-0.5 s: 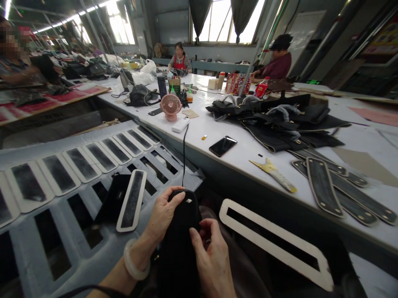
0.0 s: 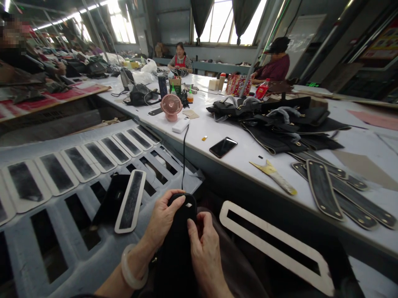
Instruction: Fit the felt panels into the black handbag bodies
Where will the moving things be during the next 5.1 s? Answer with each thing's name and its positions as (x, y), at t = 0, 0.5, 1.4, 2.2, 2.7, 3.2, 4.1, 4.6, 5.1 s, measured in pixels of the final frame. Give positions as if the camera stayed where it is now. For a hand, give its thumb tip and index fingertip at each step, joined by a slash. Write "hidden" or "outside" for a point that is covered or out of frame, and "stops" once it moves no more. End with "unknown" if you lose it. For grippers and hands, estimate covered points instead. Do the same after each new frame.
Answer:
black handbag: (177, 245) (184, 244) (187, 248) (188, 253) (189, 259) (160, 256) (188, 263) (195, 257) (203, 255)
left hand: (185, 195)/(184, 194) (179, 225)/(176, 205) (178, 226)/(181, 210) (179, 262)/(180, 230) outside/(167, 256) (125, 283)/(131, 245) (172, 248)/(171, 213) (184, 236)/(185, 211) (188, 247)/(188, 219)
right hand: (192, 219)/(193, 223) (199, 220)/(202, 220) (198, 220)/(204, 218) (194, 257)/(198, 239) (199, 251)/(202, 243) (223, 247)/(230, 256) (197, 252)/(207, 222) (205, 239)/(208, 219) (219, 235)/(218, 214)

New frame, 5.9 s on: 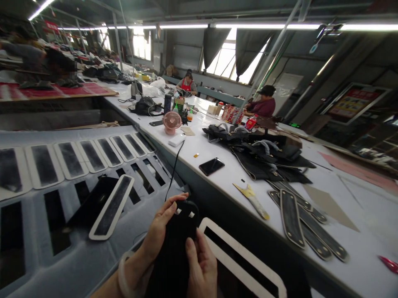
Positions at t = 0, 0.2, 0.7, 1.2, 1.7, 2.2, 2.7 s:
black handbag: (175, 255) (175, 256) (178, 254) (173, 259) (175, 262) (166, 267) (140, 255)
left hand: (176, 203)/(183, 198) (177, 205)/(182, 204) (180, 210)/(185, 208) (179, 212)/(182, 209) (167, 266)/(171, 241) (159, 268)/(161, 240) (115, 247)/(119, 224)
right hand: (191, 238)/(190, 226) (190, 232)/(196, 215) (194, 219)/(197, 218) (189, 223)/(189, 220) (182, 284)/(194, 249) outside/(161, 286) (181, 258)/(189, 243)

